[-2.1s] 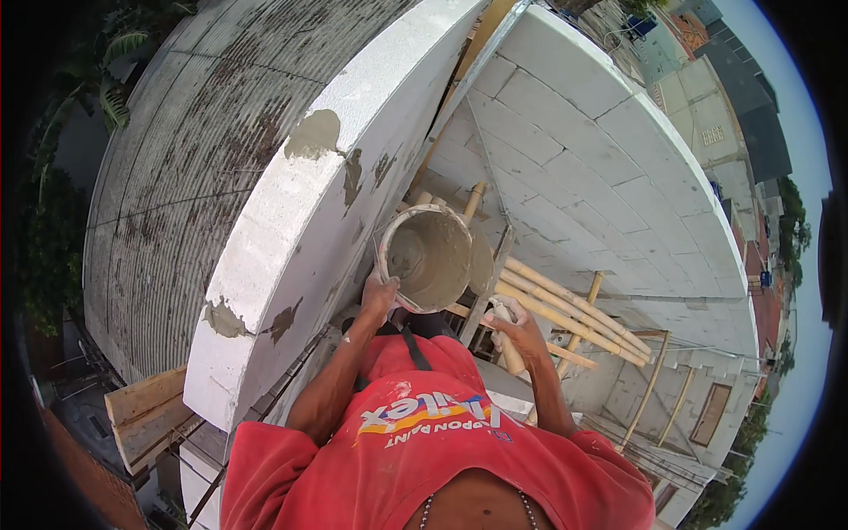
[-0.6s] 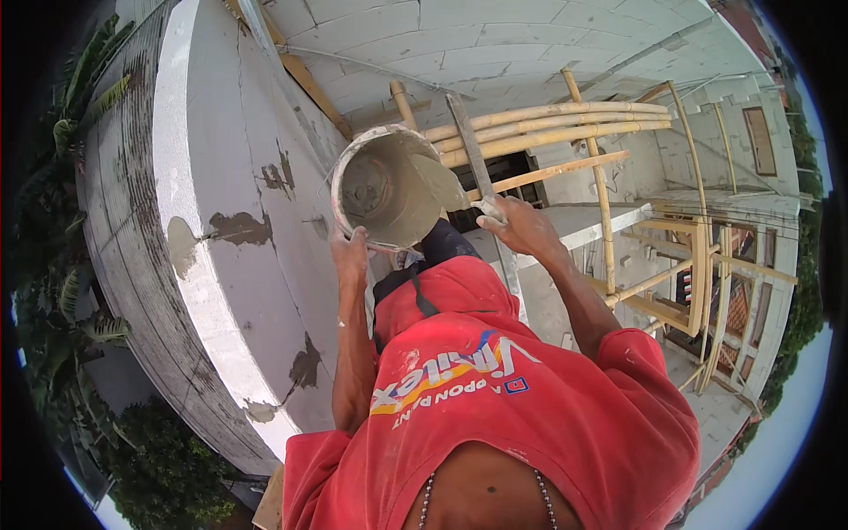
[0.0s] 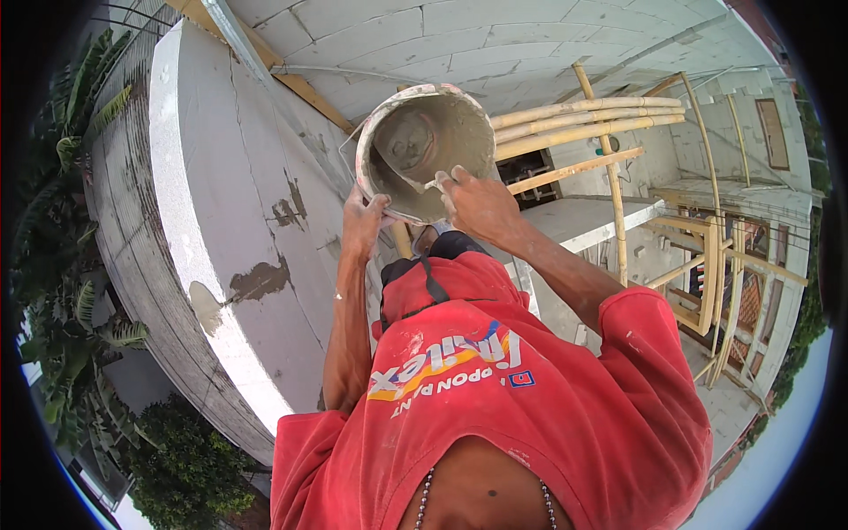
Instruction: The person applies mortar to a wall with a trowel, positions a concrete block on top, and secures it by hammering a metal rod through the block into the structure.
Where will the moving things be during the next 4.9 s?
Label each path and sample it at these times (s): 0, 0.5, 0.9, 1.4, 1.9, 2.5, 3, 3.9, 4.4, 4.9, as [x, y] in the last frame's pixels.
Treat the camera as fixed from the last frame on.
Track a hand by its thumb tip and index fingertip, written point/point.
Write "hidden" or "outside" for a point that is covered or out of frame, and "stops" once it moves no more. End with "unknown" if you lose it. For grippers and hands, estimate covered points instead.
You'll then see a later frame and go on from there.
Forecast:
orange mortar bucket: [424, 152] [449, 119] [400, 124] [368, 188] [360, 193] [361, 188] [360, 192] [356, 189] [357, 186] [377, 151]
wooden-handled trowel: [431, 183] [447, 154] [457, 118] outside [370, 5] outside [369, 3] outside outside [445, 103]
left hand: [385, 198]/[378, 180] [406, 156]/[401, 138] [376, 161]/[371, 152] [352, 223]/[347, 214] [347, 225]/[344, 220] [345, 221]/[346, 217] [341, 224]/[343, 222] [343, 219]/[342, 219] [338, 214]/[340, 214] [353, 181]/[346, 169]
right hand: [451, 201]/[448, 177] [469, 181]/[457, 176] [472, 151]/[456, 144] [366, 25]/[387, 14] [354, 26]/[368, 21] outside [352, 18]/[367, 14] outside outside [449, 132]/[457, 117]

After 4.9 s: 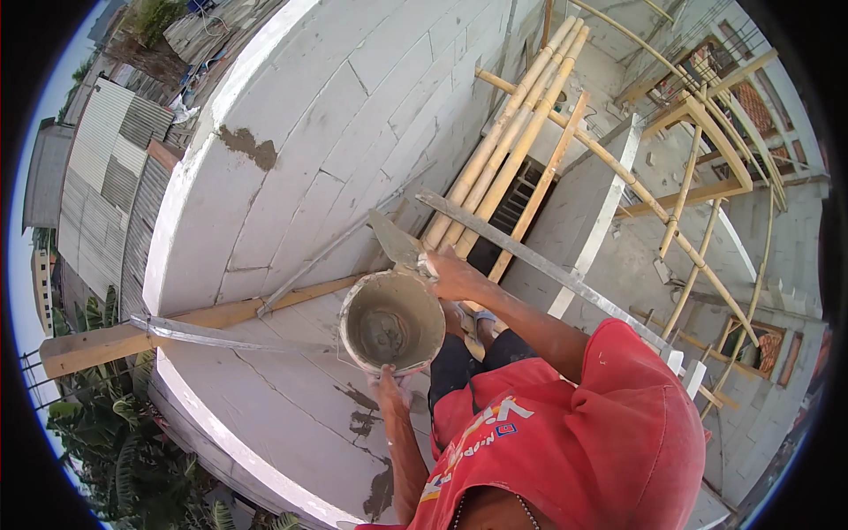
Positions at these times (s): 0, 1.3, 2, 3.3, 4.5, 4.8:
orange mortar bucket: [391, 325] [422, 263] [378, 268] [408, 305] [415, 320] [411, 317]
wooden-handled trowel: [409, 256] [417, 295] [403, 226] [355, 146] [358, 155] [348, 160]
left hand: [392, 365]/[379, 354] [401, 320]/[389, 304] [378, 314]/[371, 307] [407, 343]/[400, 339] [419, 358]/[411, 355] [415, 355]/[407, 351]
right hand: [434, 281]/[429, 257] [436, 305]/[447, 318] [426, 262]/[423, 243] [372, 144]/[376, 134] [371, 157]/[379, 148] [362, 163]/[368, 153]

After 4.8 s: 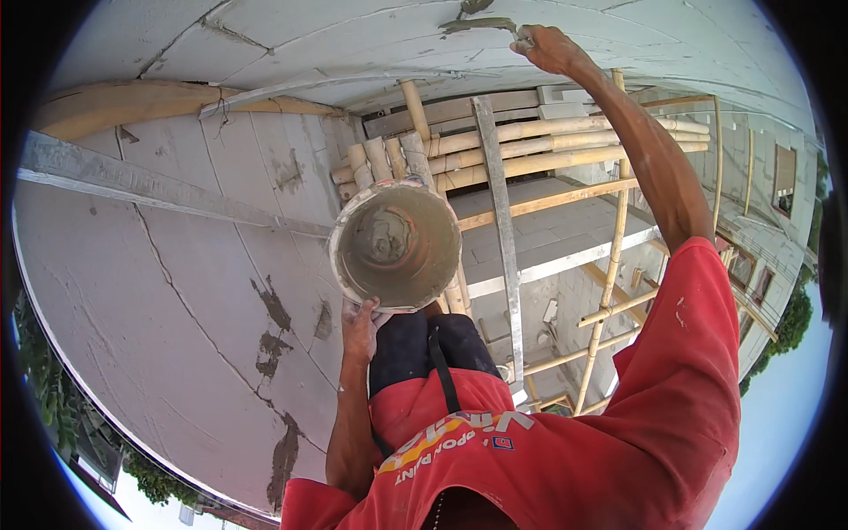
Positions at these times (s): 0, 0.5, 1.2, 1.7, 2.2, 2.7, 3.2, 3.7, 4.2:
orange mortar bucket: [395, 246] [408, 251] [452, 258] [447, 255] [435, 232] [374, 214] [378, 234] [388, 247] [450, 265]
wooden-handled trowel: [500, 24] [576, 8] [519, 250] [437, 293] [411, 275] [385, 128] [285, 15] [324, 10] [506, 284]
left hand: [373, 299]/[360, 279] [384, 301]/[371, 283] [408, 307]/[395, 270] [390, 319]/[376, 282] [404, 305]/[386, 272] [378, 280]/[365, 256] [385, 292]/[374, 271] [390, 303]/[377, 282] [414, 313]/[402, 283]
right hand: [513, 45]/[525, 43] [591, 47]/[597, 46] [525, 297]/[531, 277] [474, 322]/[476, 300] [434, 326]/[439, 290] [426, 202]/[439, 161] [311, 22]/[339, 7] [384, 70]/[412, 57] [518, 323]/[513, 308]

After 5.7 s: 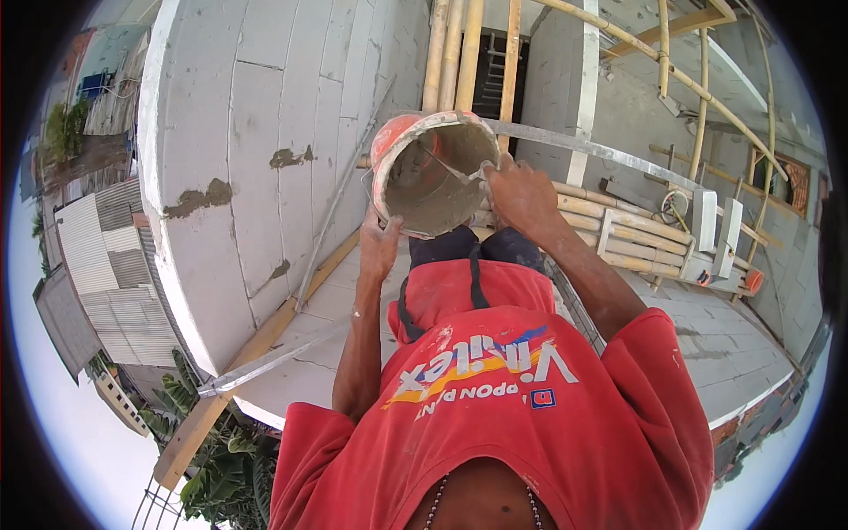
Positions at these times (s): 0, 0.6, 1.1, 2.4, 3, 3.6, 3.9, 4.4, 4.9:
orange mortar bucket: [432, 174] [446, 173] [503, 177] [628, 222] [667, 262] [634, 250] [595, 225] [593, 221] [581, 217]
wooden-handled trowel: [461, 175] [458, 190] [497, 204] [629, 234] [645, 287] [627, 349] [629, 364] [630, 359] [639, 363]
left hand: [399, 219]/[391, 199] [400, 201]/[393, 172] [458, 190]/[456, 164] [608, 214]/[611, 189] [654, 249]/[655, 231] [623, 246]/[621, 225] [587, 219]/[583, 199] [584, 218]/[577, 196] [573, 214]/[562, 192]
right hand: [494, 187]/[497, 170] [473, 225]/[475, 219] [503, 238]/[504, 230] [612, 272]/[620, 258] [626, 300]/[630, 299] [621, 331]/[615, 333] [623, 359]/[617, 356] [624, 347]/[618, 349] [635, 360]/[630, 359]

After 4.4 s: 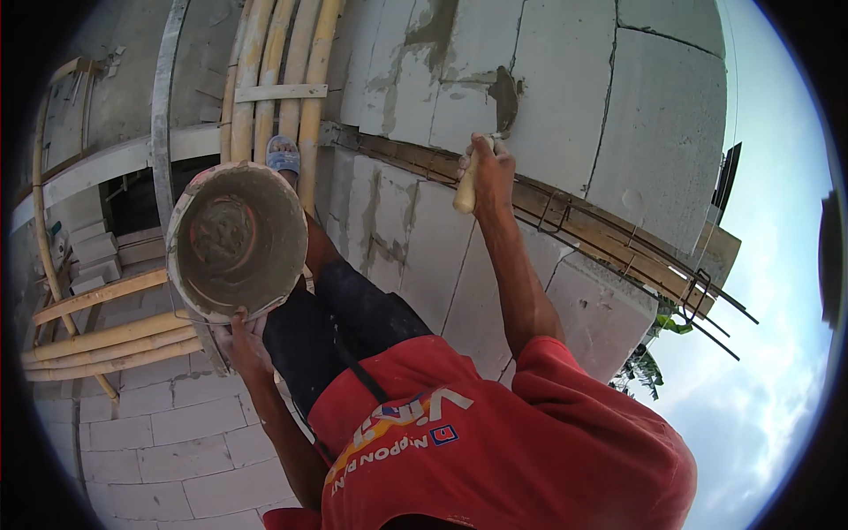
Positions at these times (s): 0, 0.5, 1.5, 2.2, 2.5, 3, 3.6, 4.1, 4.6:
orange mortar bucket: [237, 242] [239, 257] [235, 174] [235, 151] [250, 118] [267, 93] [250, 181] [250, 194] [251, 210]
wooden-handled trowel: [502, 119] [517, 94] [241, 175] [233, 203] [241, 168] [463, 38] [509, 39] [518, 18] [525, 9]
left hand: [239, 311]/[215, 296] [242, 322]/[222, 312] [218, 251]/[202, 230] [214, 242]/[195, 223] [240, 213]/[220, 191] [247, 173]/[217, 153] [239, 250]/[213, 235] [242, 262]/[218, 244] [247, 278]/[223, 262]
right hand: [471, 136]/[473, 144] [508, 108]/[502, 112] [305, 182]/[282, 155] [281, 220]/[276, 196] [267, 214]/[270, 183] [425, 63]/[420, 66] [494, 51]/[481, 55] [495, 8]/[488, 15] [519, 16]/[506, 21]

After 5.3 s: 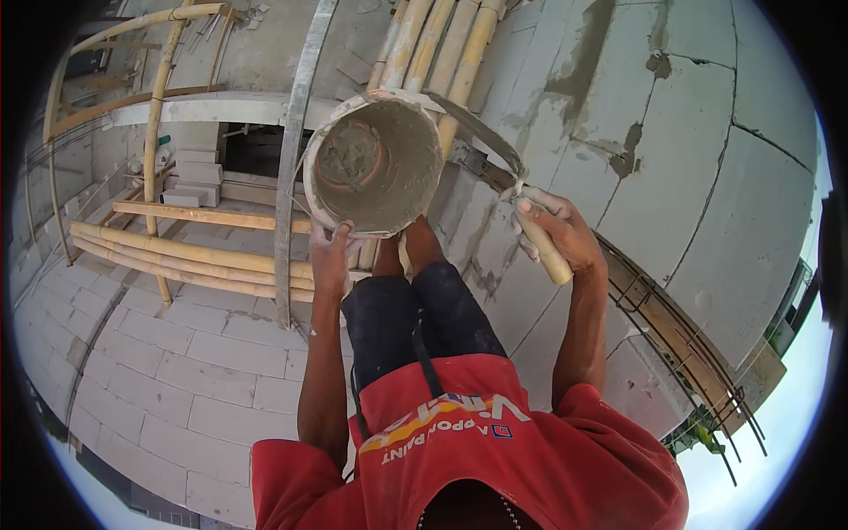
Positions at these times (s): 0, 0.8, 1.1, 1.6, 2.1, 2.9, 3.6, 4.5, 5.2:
orange mortar bucket: [372, 163] [374, 142] [376, 147] [380, 129] [470, 26] [381, 158] [364, 199] [346, 206] [332, 236]
wooden-handled trowel: [507, 158] [402, 165] [420, 133] [374, 163] [489, 99] [684, 100] [675, 79] [683, 78] [646, 155]
left hand: [347, 225]/[330, 204] [335, 207]/[321, 185] [337, 208]/[324, 186] [336, 199]/[322, 176] [416, 91]/[398, 64] [346, 217]/[328, 191] [335, 261]/[318, 236] [318, 273]/[300, 244] [309, 286]/[291, 262]
right hand: [523, 196]/[510, 198] [413, 205]/[427, 199] [447, 182]/[451, 168] [414, 195]/[409, 167] [481, 148]/[494, 140] [668, 101]/[661, 103] [665, 84]/[659, 83] [673, 78]/[666, 83] [641, 147]/[625, 145]

